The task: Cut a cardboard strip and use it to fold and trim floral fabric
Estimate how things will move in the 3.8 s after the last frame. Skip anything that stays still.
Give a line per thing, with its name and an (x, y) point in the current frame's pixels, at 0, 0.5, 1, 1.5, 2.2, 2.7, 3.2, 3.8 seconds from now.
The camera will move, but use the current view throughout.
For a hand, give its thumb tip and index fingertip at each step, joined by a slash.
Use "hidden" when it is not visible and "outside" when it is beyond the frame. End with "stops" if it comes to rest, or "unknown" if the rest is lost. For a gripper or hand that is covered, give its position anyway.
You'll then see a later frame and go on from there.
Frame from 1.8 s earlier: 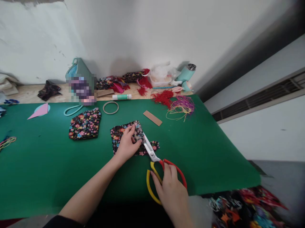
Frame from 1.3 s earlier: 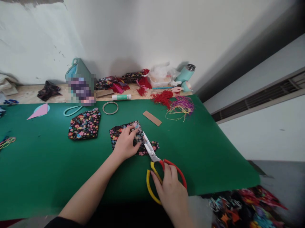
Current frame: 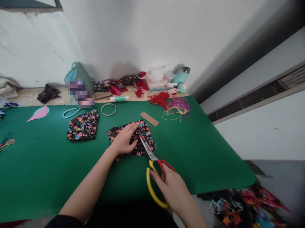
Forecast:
large black floral fabric piece: (132, 139) (126, 136) stops
left hand: (136, 140)/(141, 123) (137, 142)/(137, 136) (141, 148)/(139, 131) (142, 147)/(138, 131) (141, 135)/(154, 122) (144, 134)/(154, 125) (139, 157)/(146, 149) (140, 162)/(147, 150)
right hand: (154, 169)/(156, 170) (158, 167)/(157, 175) (159, 161)/(156, 174) (155, 163)/(155, 177) (154, 161)/(153, 175) (154, 161)/(154, 174) (156, 160)/(155, 171) (156, 161)/(155, 169)

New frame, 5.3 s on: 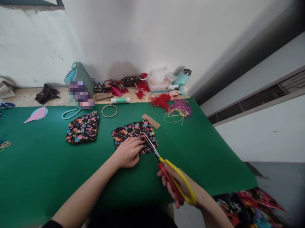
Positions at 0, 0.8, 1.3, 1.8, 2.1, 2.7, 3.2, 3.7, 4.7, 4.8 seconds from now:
scissors with red and yellow handles: (164, 164) (162, 164) (162, 164) (162, 165) (164, 164) (165, 162) (164, 159) (164, 157) (161, 155) (161, 154)
right hand: (162, 163)/(158, 172) (158, 163)/(158, 173) (159, 164)/(159, 174) (159, 166)/(159, 172) (160, 166)/(161, 173) (161, 164)/(165, 174) (164, 161)/(163, 170) (159, 157)/(165, 170) (155, 153)/(160, 165) (155, 152)/(160, 164)

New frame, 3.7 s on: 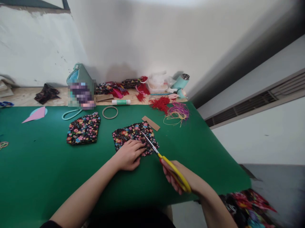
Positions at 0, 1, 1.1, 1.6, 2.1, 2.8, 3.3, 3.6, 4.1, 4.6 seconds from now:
scissors with red and yellow handles: (163, 159) (161, 156) (161, 155) (159, 154) stops
right hand: (160, 159)/(165, 171) (156, 155)/(160, 166) (156, 154)/(160, 165) (155, 152)/(161, 166) (156, 152)/(161, 165) (153, 151)/(159, 163) stops

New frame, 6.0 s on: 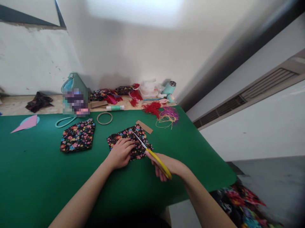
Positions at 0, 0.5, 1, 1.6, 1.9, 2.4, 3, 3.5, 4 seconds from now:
left hand: (128, 153)/(137, 147) (128, 152)/(134, 142) (129, 153)/(136, 142) (131, 132)/(142, 119) (134, 129)/(145, 123) (124, 138)/(131, 123) (125, 147)/(133, 138) stops
right hand: (145, 152)/(149, 163) (144, 152)/(145, 160) (143, 150)/(146, 157) (143, 150)/(146, 158) (143, 150)/(147, 160) (146, 149)/(150, 160) (145, 154)/(149, 162) (143, 150)/(146, 162) (141, 147)/(144, 159)

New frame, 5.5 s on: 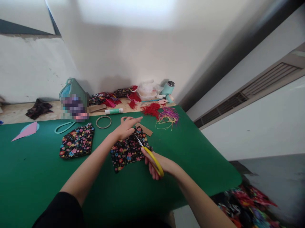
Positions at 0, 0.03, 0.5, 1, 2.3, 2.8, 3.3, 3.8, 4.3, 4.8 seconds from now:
scissors with red and yellow handles: (145, 149) (145, 150) (146, 150) (145, 149) (146, 150) (145, 149) (156, 140) (165, 133) (178, 138) (180, 139)
left hand: (132, 130)/(142, 121) (130, 130)/(139, 119) (127, 146)/(133, 137) (128, 146)/(133, 137) (145, 131)/(149, 124) (145, 132)/(148, 125) (133, 130)/(138, 115) (126, 148)/(125, 135) (125, 149)/(125, 136) (131, 154)/(126, 136)

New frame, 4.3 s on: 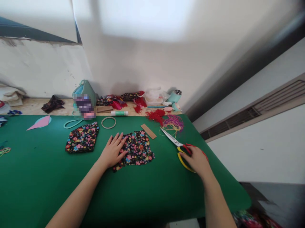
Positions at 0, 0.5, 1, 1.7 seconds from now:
large black floral fabric piece: (132, 149) (130, 150) (124, 153) (113, 140)
left hand: (126, 151)/(127, 138) (132, 156)/(129, 138) (122, 161)/(125, 140) (109, 136)/(111, 137)
right hand: (180, 151)/(184, 148) (154, 143)/(150, 136) (144, 147)/(140, 140) (148, 139)/(146, 131)

